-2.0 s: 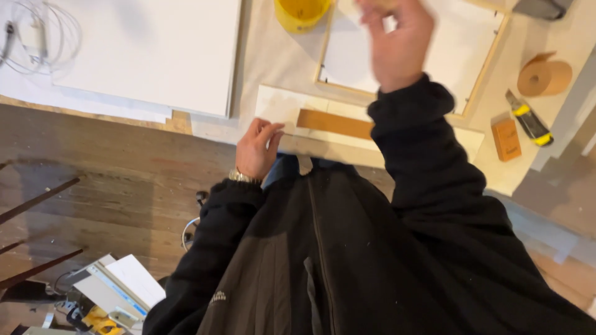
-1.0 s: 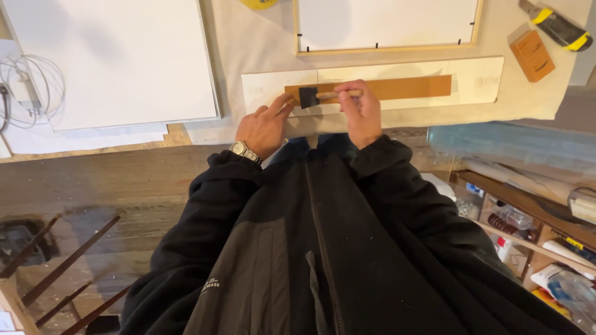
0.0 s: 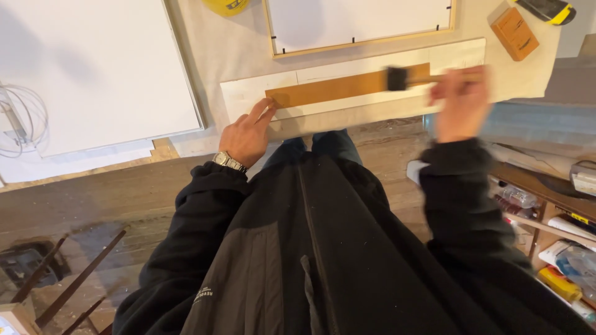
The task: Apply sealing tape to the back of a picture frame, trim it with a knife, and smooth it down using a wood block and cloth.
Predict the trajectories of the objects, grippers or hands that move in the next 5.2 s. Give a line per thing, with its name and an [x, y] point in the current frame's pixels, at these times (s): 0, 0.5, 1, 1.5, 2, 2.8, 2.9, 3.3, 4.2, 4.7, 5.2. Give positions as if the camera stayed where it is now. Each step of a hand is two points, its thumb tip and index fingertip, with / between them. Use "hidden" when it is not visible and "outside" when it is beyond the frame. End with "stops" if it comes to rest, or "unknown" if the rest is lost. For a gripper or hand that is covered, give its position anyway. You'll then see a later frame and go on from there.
black foam brush with wooden handle: [413, 79] [332, 83] [444, 70] [460, 80] [528, 84] outside outside outside [346, 31] [282, 42] [295, 30]
yellow and black utility knife: [546, 7] [546, 7] [546, 7] [546, 7] [546, 7] outside outside [461, 56] [447, 38] [453, 32] [448, 31]
left hand: [260, 130]/[272, 110] [259, 131]/[272, 108] [260, 128]/[273, 109] [261, 127]/[274, 107] [313, 90]/[325, 83] [533, 1]/outside [561, 9]/outside [478, 77]/[496, 52] [469, 56]/[482, 24] [485, 48]/[493, 26] [480, 47]/[486, 26]
right hand: [453, 68]/[456, 77] [349, 74]/[357, 79] [470, 61]/[474, 68] [491, 73]/[493, 80] [578, 88]/[572, 96] outside outside outside [326, 36]/[329, 22] [260, 46]/[263, 40] [280, 32]/[290, 23]

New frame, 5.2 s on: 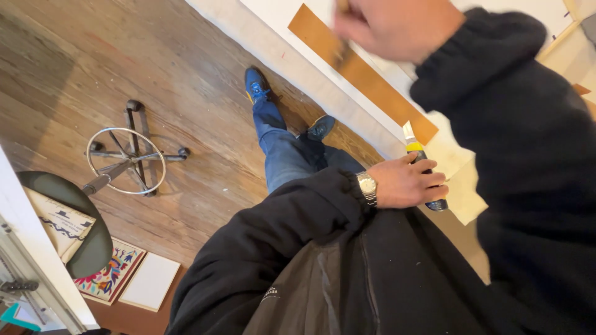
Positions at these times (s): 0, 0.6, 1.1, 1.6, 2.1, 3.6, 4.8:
black foam brush with wooden handle: [343, 39] [300, 35] [416, 58] [553, 84] outside outside outside
strip of brown sealing tape: [363, 77] [363, 77] [363, 77] [363, 77] [363, 77] [335, 123] [342, 122]
yellow and black utility knife: [424, 167] [421, 168] [417, 168] [340, 73] [300, 27] [364, 67] [364, 67]
left hand: [427, 195]/[443, 187] [425, 197]/[443, 191] [412, 186]/[430, 181] [307, 105]/[325, 98] [242, 70]/[252, 64] [258, 58]/[266, 60] [295, 61]/[300, 57]
right hand: [339, 32]/[350, 33] [288, 24]/[297, 17] unknown

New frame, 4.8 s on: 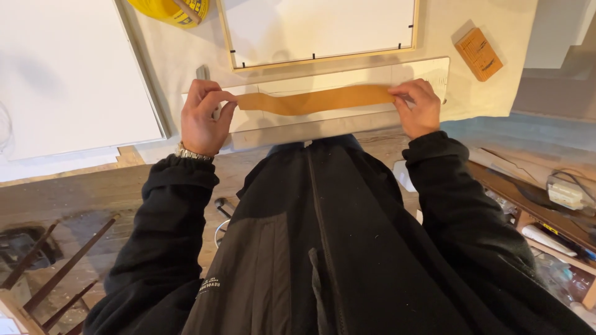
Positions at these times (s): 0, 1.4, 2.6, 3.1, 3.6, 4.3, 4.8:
strip of brown sealing tape: [313, 101] [334, 48] [337, 46] stops
left hand: [234, 104]/[231, 100] [242, 66]/[229, 59] [239, 66]/[228, 64] [296, 95]/[263, 59] [296, 97]/[261, 61] [293, 96]/[262, 61] [292, 94]/[261, 61]
right hand: [396, 99]/[393, 91] [424, 39]/[434, 31] stops

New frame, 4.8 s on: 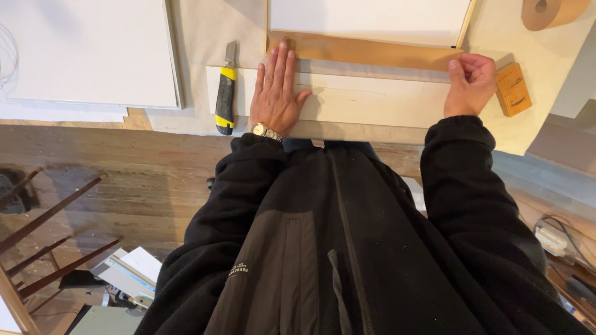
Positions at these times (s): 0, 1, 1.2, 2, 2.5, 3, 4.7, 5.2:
strip of brown sealing tape: [365, 52] [364, 53] [359, 55] [353, 56] [352, 55] [353, 52] [398, 41] [398, 41]
left hand: [312, 91]/[289, 51] [389, 136]/[389, 84] [368, 119]/[358, 70] [380, 123]/[383, 75] [411, 127]/[424, 77] [410, 126]/[424, 77] [337, 98]/[316, 64] [360, 81]/[339, 46]
right hand: [453, 61]/[463, 58] [457, 64]/[467, 60] [456, 66]/[466, 63] [451, 67]/[462, 65] [451, 68]/[463, 65] [448, 67]/[471, 61] outside unknown

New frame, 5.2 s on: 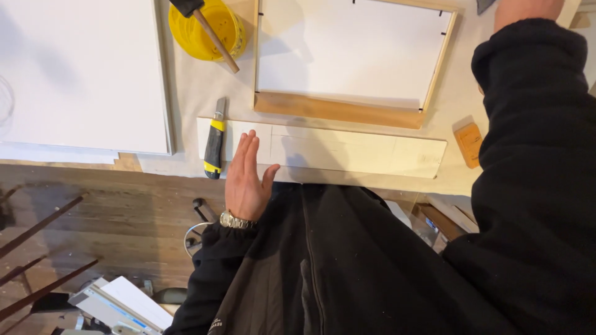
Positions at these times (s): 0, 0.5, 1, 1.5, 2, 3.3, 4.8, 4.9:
small wood block: [469, 145] [469, 145] [469, 145] [469, 145] [469, 145] [340, 136] [357, 139] [356, 138]
left hand: [278, 164]/[254, 137] [253, 144]/[249, 144] [229, 95]/[222, 100] [224, 95]/[221, 95] [225, 94]/[221, 94] [213, 93]/[212, 99] stops

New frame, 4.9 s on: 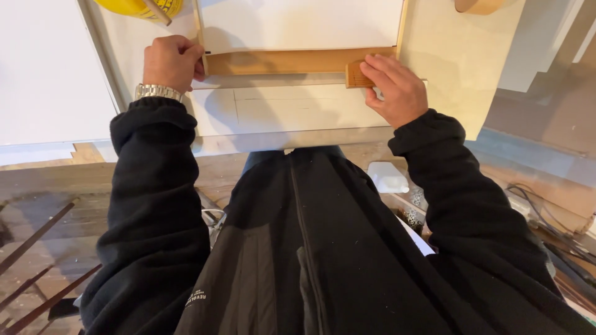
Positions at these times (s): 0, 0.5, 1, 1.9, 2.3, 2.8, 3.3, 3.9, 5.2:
small wood block: [370, 74] [366, 77] [258, 69] [348, 76] [326, 56] [334, 58] [323, 65] [261, 69] [376, 66]
left hand: [201, 46]/[202, 55] [199, 46]/[202, 53] [209, 41]/[211, 51] [212, 42]/[214, 53] [211, 42]/[213, 52] [213, 42]/[215, 51] [213, 42]/[214, 52] [212, 45]/[214, 55] [216, 49]/[217, 56]
right hand: [373, 86]/[366, 65] [371, 89]/[361, 68] [270, 80]/[257, 61] [356, 91]/[348, 66] [330, 70]/[329, 40] [344, 65]/[343, 54] [329, 71]/[329, 61] [267, 74]/[262, 62] [379, 74]/[383, 63]

